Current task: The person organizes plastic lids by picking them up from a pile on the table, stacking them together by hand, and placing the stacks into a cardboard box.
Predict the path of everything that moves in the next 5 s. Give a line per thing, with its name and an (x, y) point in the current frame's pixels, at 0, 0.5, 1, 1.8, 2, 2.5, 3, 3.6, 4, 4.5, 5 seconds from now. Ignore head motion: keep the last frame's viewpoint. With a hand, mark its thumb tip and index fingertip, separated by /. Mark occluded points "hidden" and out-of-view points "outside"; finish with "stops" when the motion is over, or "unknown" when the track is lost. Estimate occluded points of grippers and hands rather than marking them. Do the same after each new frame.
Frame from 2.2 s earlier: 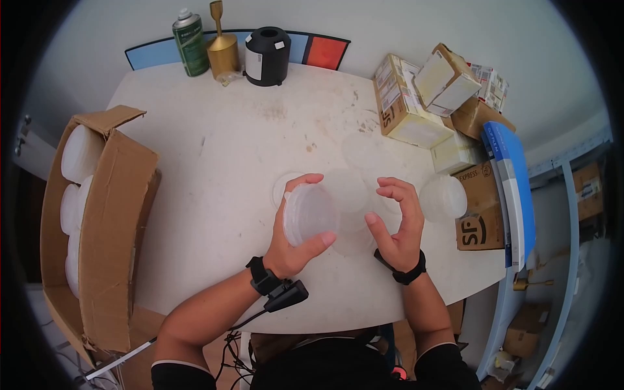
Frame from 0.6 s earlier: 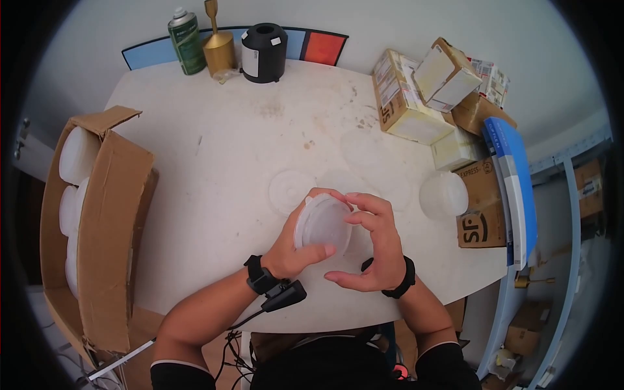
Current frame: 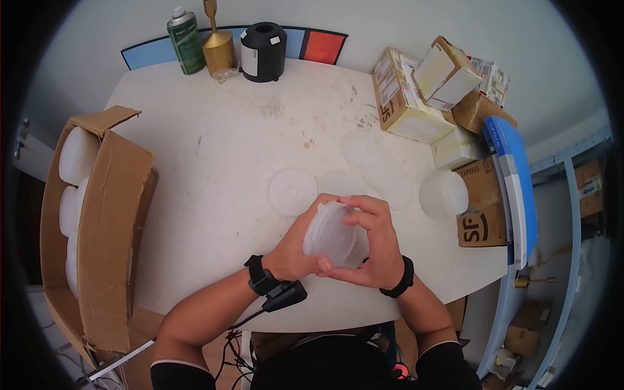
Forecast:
short stack of translucent plastic lids: (333, 234) (328, 231) (297, 208) (294, 205) (293, 205) (296, 205) (307, 214) (318, 222) (325, 235) (331, 240) (325, 231)
clear round plastic lid: (340, 183) (340, 183) (340, 183) (340, 183) (350, 192) (349, 200) (341, 210) (367, 224) (342, 242) (340, 244) hidden
left hand: (327, 264)/(347, 201) (337, 255)/(346, 198) (307, 226)/(307, 172) (303, 221)/(303, 168) (303, 221)/(302, 167) (308, 219)/(309, 173) (327, 234)/(325, 177) (329, 253)/(340, 191) (320, 263)/(352, 207) (336, 270)/(355, 214) (337, 257)/(349, 203)
right hand: (322, 268)/(346, 219) (323, 263)/(345, 219) (352, 219)/(356, 191) (356, 218)/(357, 215) (363, 211)/(366, 209) (361, 229)/(365, 228) (361, 230)/(366, 222) (384, 210)/(388, 201) (361, 233)/(365, 224) (360, 229)/(365, 220) (342, 248)/(358, 216)

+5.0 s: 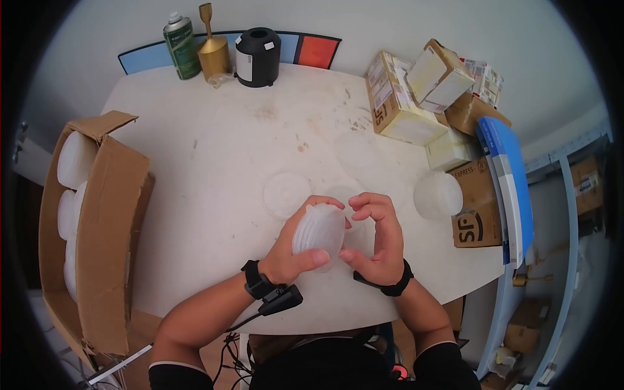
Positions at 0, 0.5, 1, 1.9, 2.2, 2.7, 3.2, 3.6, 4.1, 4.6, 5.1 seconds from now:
short stack of translucent plastic lids: (319, 233) (321, 235) (325, 239) (469, 186) (474, 189) (456, 194) (455, 193) hidden hidden hidden hidden
tall stack of translucent plastic lids: (438, 196) (438, 196) (438, 196) (438, 196) (438, 196) (438, 196) (438, 196) (440, 196) (433, 200) (425, 215) (423, 218)
left hand: (330, 259)/(342, 206) (332, 250)/(321, 178) (337, 258)/(324, 181) (321, 248)/(316, 175) (319, 239)/(313, 176) (318, 236)/(315, 179) (320, 236)/(317, 181) (320, 237)/(318, 181) (324, 237)/(326, 194) (327, 235)/(333, 206) (330, 234)/(334, 211)
right hand: (336, 250)/(351, 218) (312, 268)/(335, 219) (320, 264)/(336, 221) (440, 208)/(473, 173) (460, 204)/(482, 182) (450, 209)/(465, 185) (448, 208)/(463, 184) (469, 186)/(469, 182) (452, 196)/(442, 182) (435, 211)/(426, 196) (429, 217)/(423, 198)

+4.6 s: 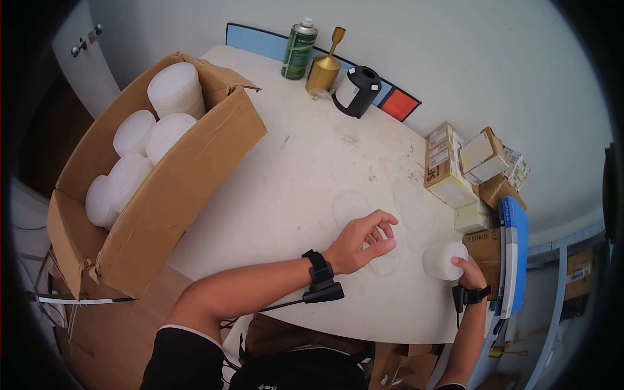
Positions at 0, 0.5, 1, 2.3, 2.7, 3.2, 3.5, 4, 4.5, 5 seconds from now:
tall stack of translucent plastic lids: (446, 259) (444, 261) (460, 256) (78, 171) (90, 187) (85, 193) stops
left hand: (390, 244)/(396, 226) (393, 244)/(395, 230) (393, 245)/(396, 222) (64, 155)/(77, 149) (81, 158)/(90, 159) (62, 113)/(62, 103) (91, 10)/outside unknown
right hand: (454, 259)/(447, 247) (449, 261)/(445, 247) (468, 260)/(462, 238) (412, 282)/(410, 239) (412, 282)/(407, 246) (433, 268)/(428, 241) (431, 268)/(425, 244) (422, 270)/(414, 251) (422, 266)/(416, 249) (438, 278)/(436, 258)

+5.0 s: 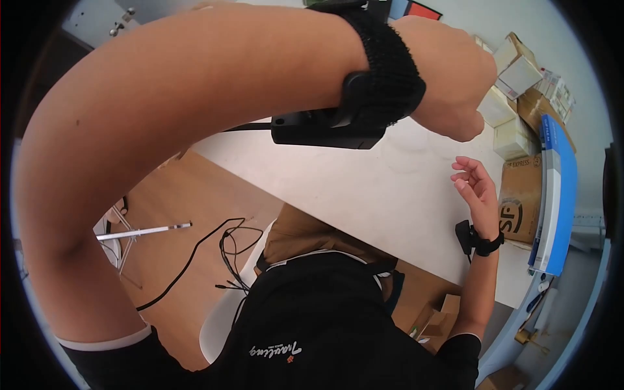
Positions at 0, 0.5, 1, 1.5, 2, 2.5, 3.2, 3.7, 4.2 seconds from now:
clear round plastic lid: (366, 104) (366, 104) (367, 105) (382, 88) (395, 98) (405, 103) (389, 93) (388, 90) (409, 114)
clear round plastic lid: hidden hidden hidden hidden hidden hidden hidden (472, 140) (486, 148)
left hand: (459, 110)/(445, 83) (431, 84)/(423, 69) (370, 118)/(374, 78) (390, 79)/(388, 74) (393, 73)/(412, 82) (398, 82)/(411, 87) (383, 63)/(408, 83) (383, 64)/(401, 73) (412, 110)/(417, 101)
right hand: (457, 183)/(457, 160) (458, 173)/(469, 151) (422, 138)/(436, 118) (415, 130)/(430, 113) (389, 115)/(421, 69) (395, 116)/(423, 74) (450, 119)/(453, 108) (463, 144)/(474, 131) (422, 128)/(431, 117)

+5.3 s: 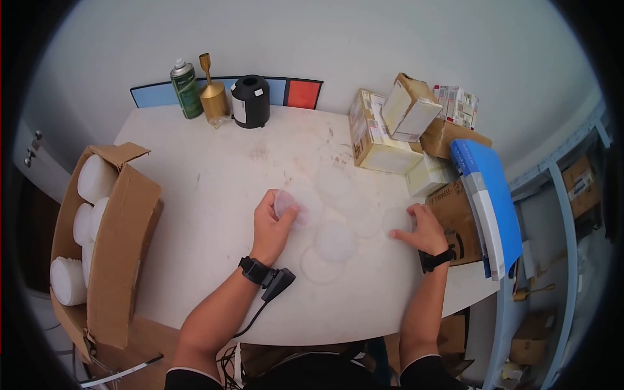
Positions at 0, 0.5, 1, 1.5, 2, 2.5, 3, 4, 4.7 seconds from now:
clear round plastic lid: (297, 207) (297, 205) (297, 211) (315, 227) (322, 230) (319, 226) (324, 225) stops
clear round plastic lid: (399, 222) (404, 198) (343, 217) (332, 232) (329, 227) stops
left hand: (297, 205)/(295, 199) (297, 207)/(297, 209) (299, 210)/(301, 208) (318, 224)/(322, 223) (329, 239)/(331, 227) (316, 227)/(325, 218) (304, 214)/(323, 210) (312, 221)/(326, 221) (316, 226)/(325, 222)
right hand: (395, 235)/(412, 213) (407, 205)/(415, 205) (360, 227)/(359, 221) (349, 241)/(339, 230) (340, 237)/(338, 217) (346, 227)/(346, 221) (348, 229)/(349, 209) stops

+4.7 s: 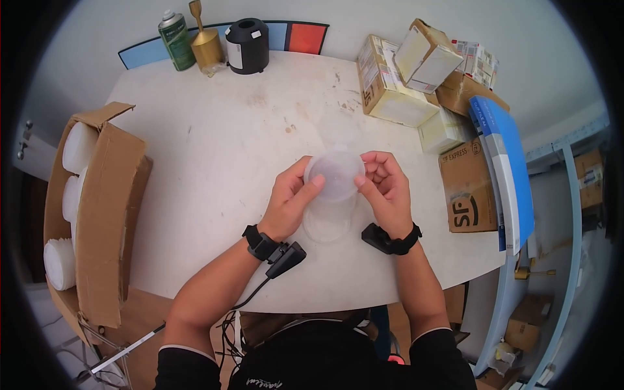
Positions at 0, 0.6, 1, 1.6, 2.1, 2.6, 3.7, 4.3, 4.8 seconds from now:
clear round plastic lid: (334, 175) (306, 160) (304, 158) (304, 160) (304, 159) (305, 160) (310, 163) (315, 167) (325, 188)
clear round plastic lid: hidden (340, 129) (340, 129) (340, 129) (336, 139) (370, 168) (384, 162) (382, 165) (349, 187)
left hand: (322, 176)/(331, 172) (301, 159)/(306, 156) (299, 155)/(305, 152) (299, 154)/(305, 152) (298, 156)/(304, 153) (300, 156)/(305, 153) (307, 161)/(310, 160) (313, 169)/(311, 168) (332, 198)/(339, 173)
right hand: (357, 178)/(360, 161) (389, 153)/(383, 147) (404, 148)/(400, 147) (355, 158)/(364, 120) (339, 162)/(340, 126) (382, 159)/(383, 151) (390, 165)/(388, 161) (381, 174)/(391, 168) (344, 207)/(352, 194)

